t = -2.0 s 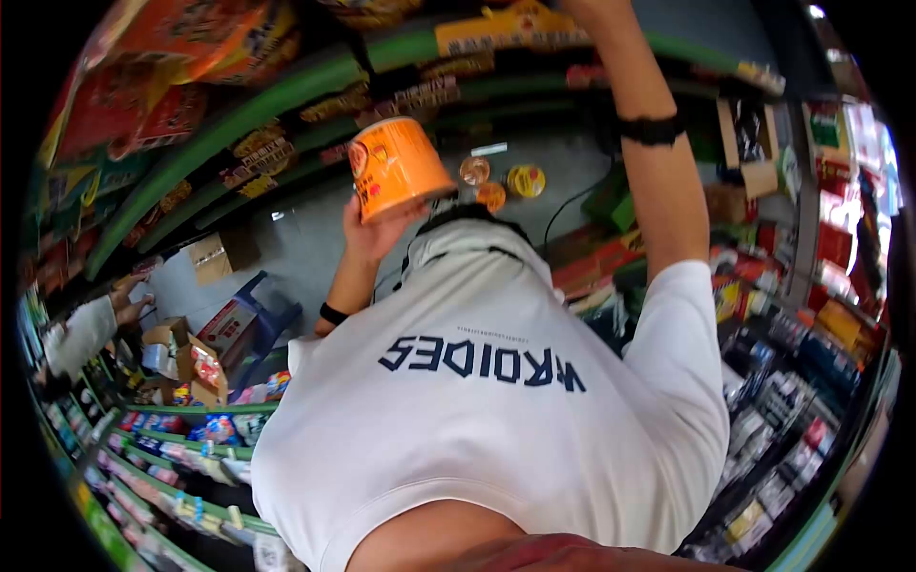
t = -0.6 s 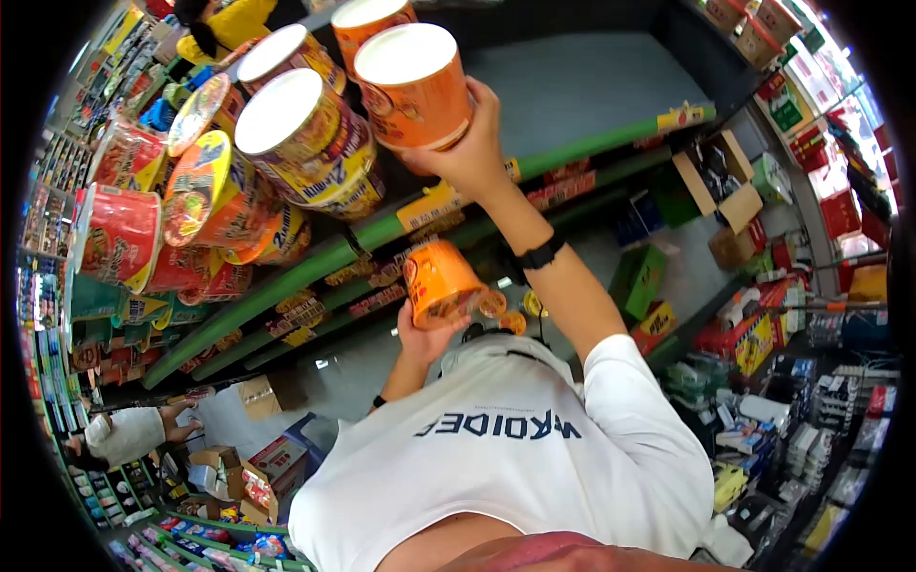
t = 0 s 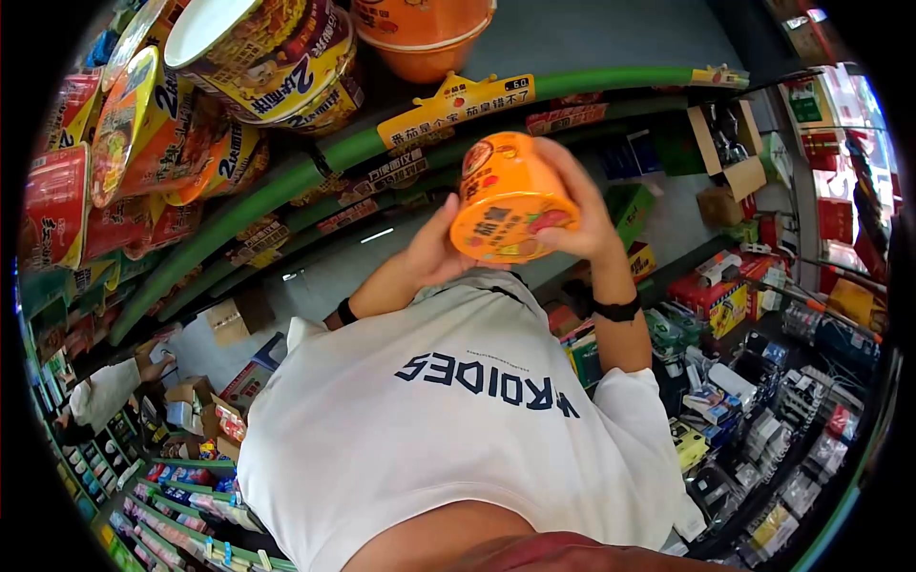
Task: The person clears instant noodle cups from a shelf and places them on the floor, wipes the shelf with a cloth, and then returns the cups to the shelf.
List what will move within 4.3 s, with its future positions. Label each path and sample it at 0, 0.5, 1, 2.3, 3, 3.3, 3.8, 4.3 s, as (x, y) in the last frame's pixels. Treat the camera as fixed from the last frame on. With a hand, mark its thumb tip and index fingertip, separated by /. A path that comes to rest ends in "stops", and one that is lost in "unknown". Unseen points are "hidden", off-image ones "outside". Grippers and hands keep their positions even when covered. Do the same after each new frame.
orange noodle cup: (512, 197) (536, 16) (552, 10) stops
orange noodle cup: (489, 243) (489, 243) (489, 243) (489, 243) (491, 241) (484, 244) (522, 263) (679, 185)
left hand: (441, 185)/(500, 190) (466, 236)/(481, 207) (491, 243)/(500, 220) (480, 226)/(480, 226) (463, 225)/(451, 212) (458, 222)/(454, 215) (465, 233)/(460, 228) (463, 232)/(457, 225)
right hand: (537, 230)/(539, 140) outside outside (544, 280)/(549, 274) (492, 250)/(498, 242) (491, 249)/(493, 246) (521, 266)/(523, 261) (688, 219)/(693, 214)

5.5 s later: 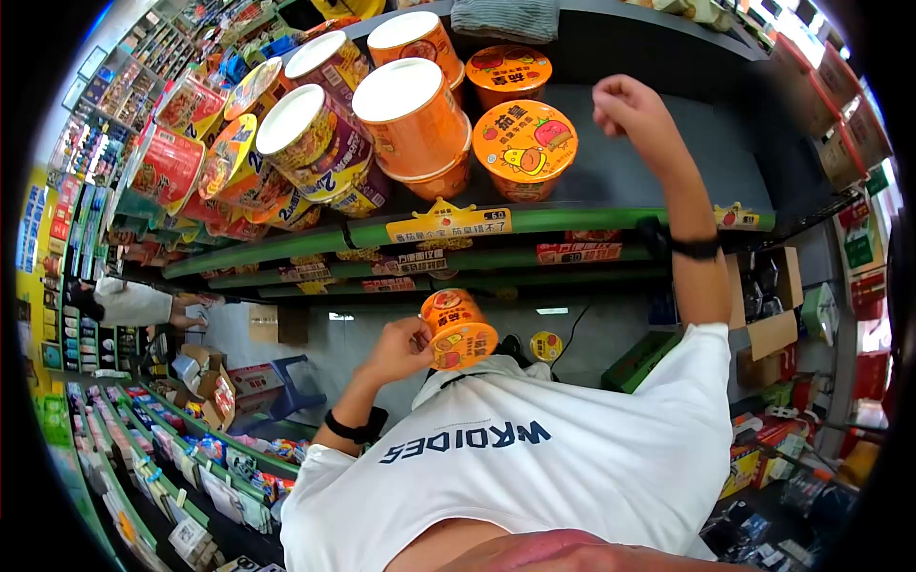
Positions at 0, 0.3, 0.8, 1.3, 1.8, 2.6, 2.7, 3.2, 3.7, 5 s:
orange noodle cup: (458, 329) (527, 277) (562, 93) (514, 54) (510, 57) (500, 54) (499, 50) (500, 57) hidden hidden
gray cleaning cloth: (504, 19) (504, 19) (504, 19) (504, 19) outside outside stops
left hand: (430, 348)/(424, 338) (477, 324)/(455, 319) (528, 237)/(508, 185) (523, 225)/(514, 163) (529, 222)/(521, 163) (525, 221)/(518, 164) (524, 220)/(516, 163) (528, 223)/(521, 162) (466, 296)/(473, 286) (531, 360)/(528, 355)
right hand: (593, 98)/(591, 98) (602, 280)/(548, 187) (550, 130)/(614, 48) (498, 73)/(536, 16) (531, 9)/outside (499, 47)/outside (483, 48)/(492, 10) (495, 59)/outside (683, 295)/(695, 286) (551, 404)/(556, 405)

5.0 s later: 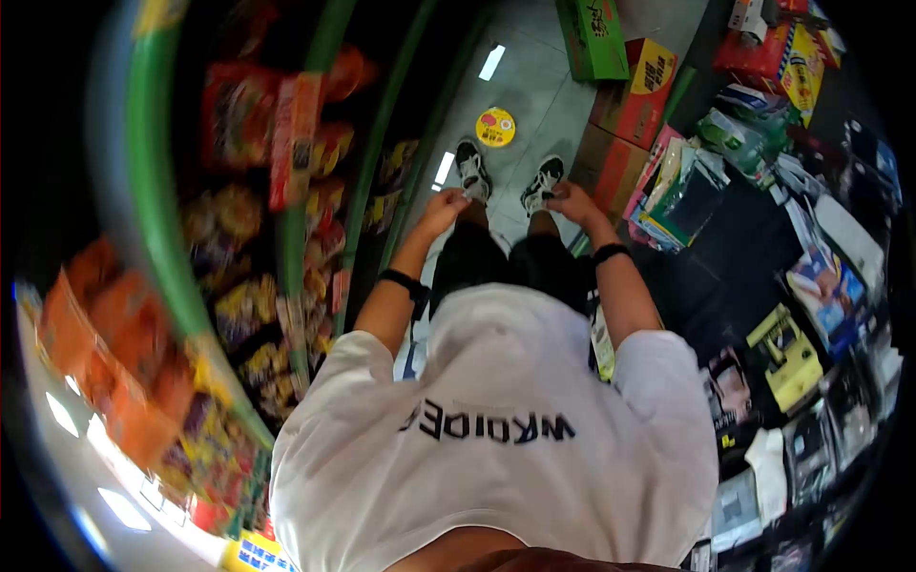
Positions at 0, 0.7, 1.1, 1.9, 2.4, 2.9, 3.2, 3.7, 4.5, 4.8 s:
stack of two yellow noodle cups: (495, 127) (495, 137) (518, 136) hidden (48, 249) (64, 254) (54, 267) (63, 267) stops
left hand: (467, 201)/(463, 193) (491, 109)/(500, 116) (483, 127)/(493, 97) unknown
right hand: (543, 200)/(553, 185) (500, 128)/(505, 114) (533, 125)/(520, 124) unknown

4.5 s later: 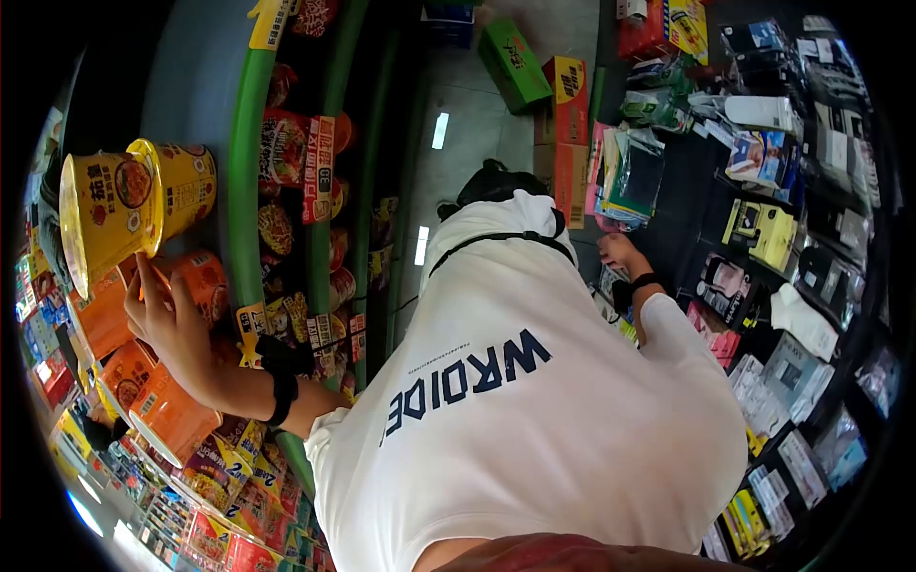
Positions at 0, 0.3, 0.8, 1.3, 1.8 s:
left hand: (171, 269)/(142, 247) (165, 276)/(133, 255) (166, 272)/(140, 264) (168, 267)/(141, 263) (170, 274)/(167, 273)
right hand: (597, 238)/(597, 243) (568, 118)/(565, 111) unknown

